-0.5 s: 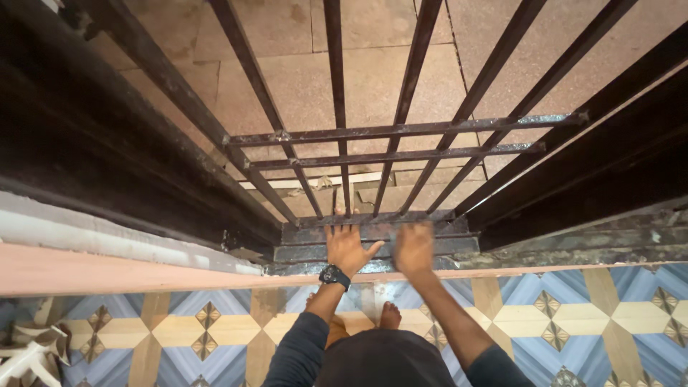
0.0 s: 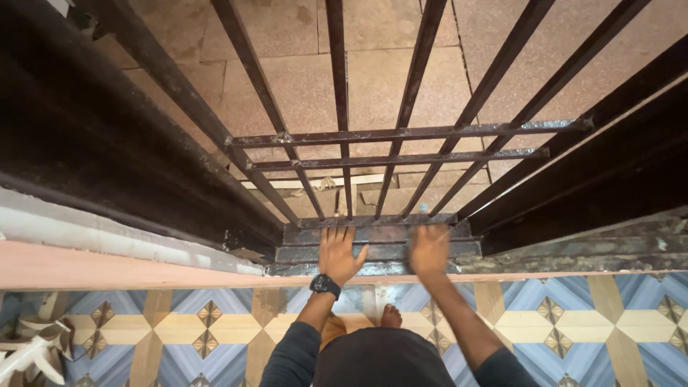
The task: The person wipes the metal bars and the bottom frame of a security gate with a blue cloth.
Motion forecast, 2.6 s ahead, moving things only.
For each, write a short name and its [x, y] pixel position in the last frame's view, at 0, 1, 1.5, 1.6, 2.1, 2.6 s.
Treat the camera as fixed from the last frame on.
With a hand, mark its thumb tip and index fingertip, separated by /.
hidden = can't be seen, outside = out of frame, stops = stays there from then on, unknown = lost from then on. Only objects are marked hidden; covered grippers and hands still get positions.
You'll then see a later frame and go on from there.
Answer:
blue cloth: [419, 239] [403, 248] [367, 240] [365, 245] [331, 236] [369, 222]
left hand: [367, 247]/[352, 225] [367, 246]/[353, 221] [332, 248]/[327, 233] [327, 247]/[320, 234] [337, 233]/[320, 220] [333, 233]/[319, 213]
right hand: [413, 233]/[415, 232] [398, 232]/[402, 231] [362, 237]/[363, 230] [362, 239]/[364, 224] [328, 255]/[325, 235] [365, 230]/[370, 214]

